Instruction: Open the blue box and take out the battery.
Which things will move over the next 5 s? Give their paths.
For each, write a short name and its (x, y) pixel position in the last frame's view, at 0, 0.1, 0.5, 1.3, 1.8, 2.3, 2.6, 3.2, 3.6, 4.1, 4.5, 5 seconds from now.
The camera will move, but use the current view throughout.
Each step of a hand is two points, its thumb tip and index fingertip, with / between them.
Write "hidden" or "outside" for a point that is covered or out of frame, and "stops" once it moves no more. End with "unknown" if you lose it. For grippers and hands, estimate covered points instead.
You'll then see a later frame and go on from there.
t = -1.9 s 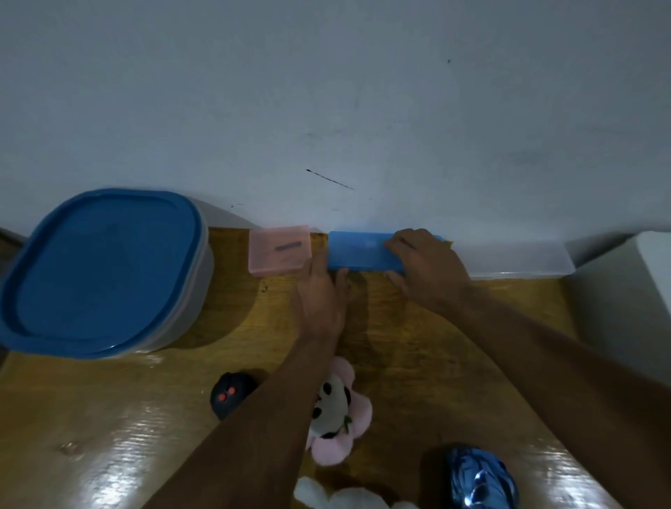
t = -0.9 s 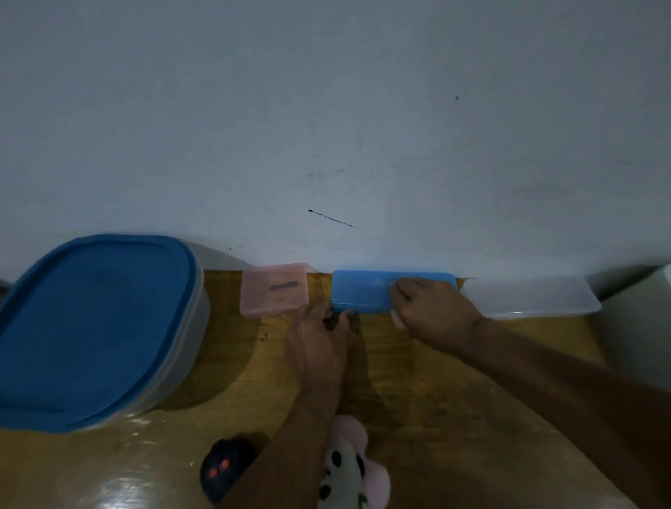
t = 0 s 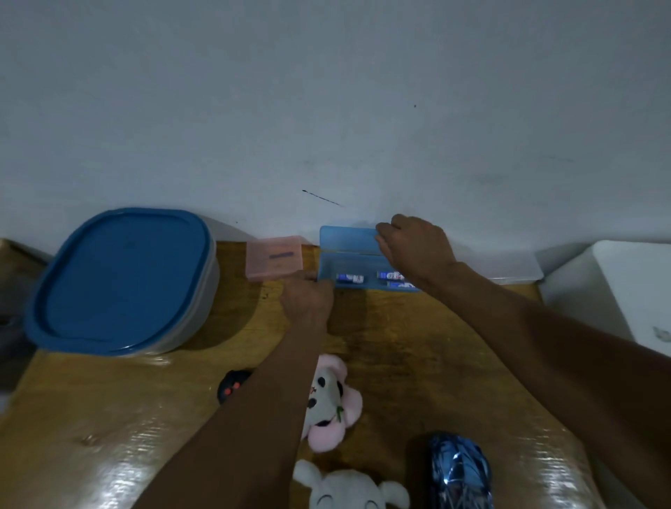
bunch of three blue batteries: (386, 278) (386, 278) (386, 278) (353, 272) (350, 274) (371, 282) (360, 320) (363, 323) stops
left hand: (329, 277)/(318, 272) (330, 280)/(318, 274) (333, 281)/(321, 282) (333, 281)/(324, 283) (333, 282)/(324, 284) (334, 283)/(323, 286) (335, 281)/(324, 285) (335, 282)/(324, 285) (333, 283)/(324, 283) (333, 282)/(325, 269) (332, 281)/(321, 271) (330, 266)/(321, 263)
right hand: (388, 242)/(394, 243) (387, 236)/(389, 231) (391, 247)/(386, 232) (369, 293)/(381, 285) (344, 276)/(351, 273) (361, 285)/(364, 285) (361, 322)/(360, 308) (359, 330)/(364, 302) (360, 330)/(363, 301) (426, 233)/(436, 223) (411, 257)/(411, 256) (411, 287)/(410, 275)

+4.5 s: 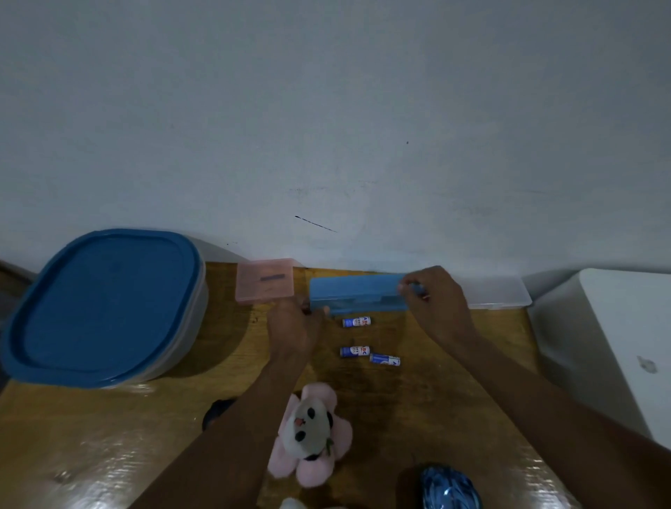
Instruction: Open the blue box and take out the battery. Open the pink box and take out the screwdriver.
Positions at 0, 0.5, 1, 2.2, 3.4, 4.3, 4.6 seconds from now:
small black screwdriver: (272, 277) (272, 277) (272, 277) (272, 277) (272, 277) (272, 277) (263, 294)
left hand: (323, 305)/(312, 294) (322, 290)/(312, 287) (323, 295)/(313, 287) (253, 305)/(252, 292) (248, 301)/(251, 295) (246, 308)/(250, 304) (246, 307)/(250, 302)
right hand: (403, 282)/(402, 281) (402, 312)/(402, 300) (404, 314)/(400, 306) (275, 310)/(277, 290) (259, 288)/(272, 282) (294, 273)/(285, 260) (273, 288)/(273, 288)

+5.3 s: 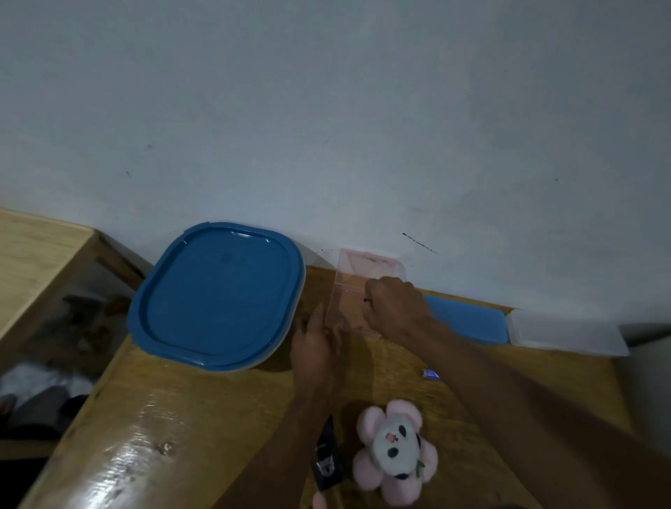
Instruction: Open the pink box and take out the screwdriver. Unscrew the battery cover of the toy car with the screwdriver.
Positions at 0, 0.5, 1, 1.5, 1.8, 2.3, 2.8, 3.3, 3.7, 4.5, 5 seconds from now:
small black screwdriver: (367, 300) (481, 364) outside outside outside outside outside outside outside outside hidden
left hand: (335, 324)/(327, 303) (442, 384)/(428, 351) outside outside outside outside outside outside outside outside outside
right hand: (365, 299)/(370, 296) (482, 374)/(479, 364) outside outside outside outside outside outside outside outside unknown

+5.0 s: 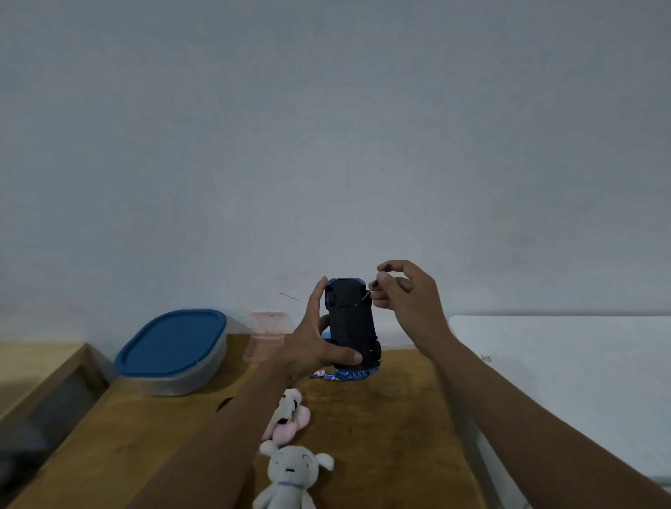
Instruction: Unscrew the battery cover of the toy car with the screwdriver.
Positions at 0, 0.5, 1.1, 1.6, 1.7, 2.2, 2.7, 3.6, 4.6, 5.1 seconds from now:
blue toy car: (352, 327) (352, 328) (353, 331) (357, 337) (356, 338) (356, 342) (354, 343) (356, 343) (359, 348) (361, 353)
black battery cover: (352, 322) (352, 324) (353, 326) (357, 332) (356, 332) (356, 337) (354, 336) (356, 337) (359, 342) (361, 348)
left hand: (361, 363)/(332, 277) (359, 364)/(335, 279) (360, 365)/(336, 281) (360, 368)/(339, 289) (362, 369)/(339, 290) (358, 367)/(342, 297) (358, 367)/(340, 297) (359, 369)/(342, 298) (364, 376)/(346, 301) (362, 381)/(345, 307)
right hand: (384, 273)/(379, 272) (378, 277)/(373, 277) (378, 280)/(372, 280) (368, 288)/(367, 275) (368, 288)/(368, 276) (365, 289)/(365, 280) (364, 286)/(362, 269) (363, 287)/(359, 269) (363, 291)/(360, 273) (372, 296)/(362, 276)

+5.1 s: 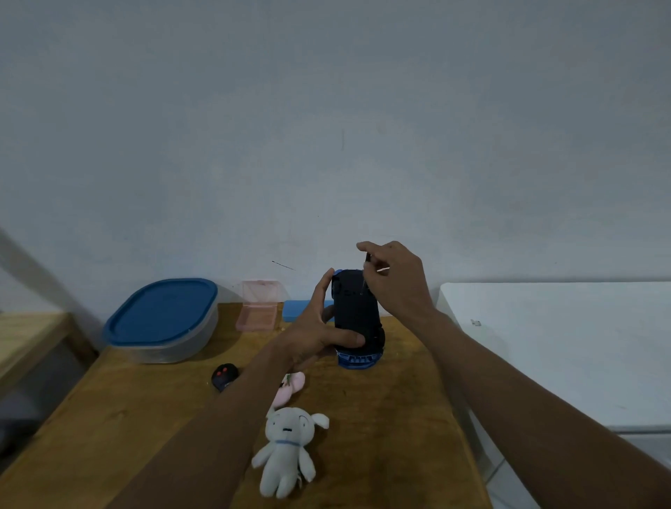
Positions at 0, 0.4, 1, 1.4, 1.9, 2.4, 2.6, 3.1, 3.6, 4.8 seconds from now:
small black screwdriver: (367, 265) (364, 269) (366, 271) (367, 265) (362, 266) (366, 272) (373, 281) (410, 321) (436, 431) (435, 452)
blue toy car: (358, 318) (358, 319) (358, 320) (356, 319) (355, 321) (359, 324) (364, 330) (374, 387) (388, 439) (387, 393)
black battery cover: (358, 313) (358, 314) (358, 314) (356, 314) (355, 316) (359, 318) (364, 325) (374, 382) (388, 435) (387, 389)
left hand: (359, 344)/(341, 273) (360, 346)/(342, 273) (360, 347)/(342, 273) (358, 346)/(340, 273) (360, 348)/(341, 274) (362, 351)/(344, 276) (369, 357)/(348, 282) (381, 419)/(358, 340) (395, 473)/(368, 391) (395, 424)/(368, 347)
right hand: (369, 261)/(360, 241) (368, 260)/(357, 243) (368, 259)/(360, 248) (369, 263)/(365, 245) (358, 263)/(356, 247) (368, 268)/(359, 250) (375, 274)/(366, 258) (412, 326)/(408, 308) (434, 432)/(437, 423) (412, 355)/(407, 350)

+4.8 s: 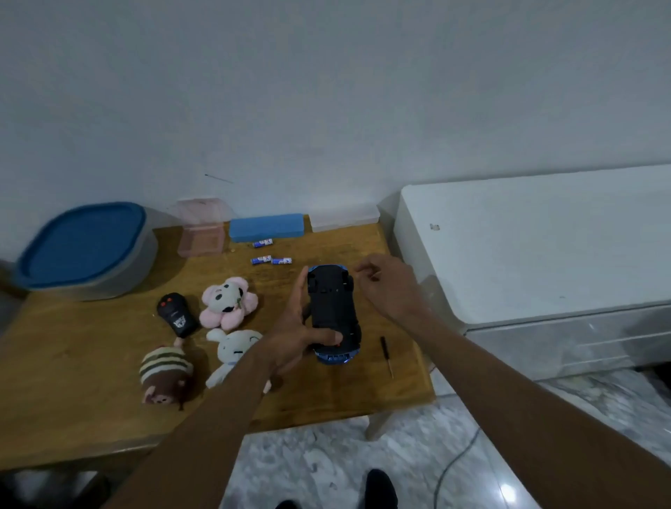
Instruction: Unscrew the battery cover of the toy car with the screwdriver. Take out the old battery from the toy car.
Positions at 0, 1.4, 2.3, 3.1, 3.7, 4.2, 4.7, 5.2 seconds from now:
blue toy car: (333, 313) (312, 292) (299, 299) (310, 325) (314, 326) (306, 307) (293, 280) (291, 279)
black battery cover: (333, 309) (306, 286) (312, 277) (360, 361) stops
left hand: (341, 342)/(313, 268) (313, 320)/(293, 245) (298, 330)/(278, 252) (316, 358)/(290, 284) (319, 358)/(292, 285) (310, 340)/(282, 267) (298, 313)/(267, 240) (300, 314)/(261, 234)
right hand: (360, 272)/(355, 267) (306, 257)/(300, 256) (336, 269)/(310, 251) (380, 358)/(357, 347) (372, 353)/(352, 328) (354, 292)/(348, 293) (309, 252)/(305, 258) (308, 261)/(310, 264)

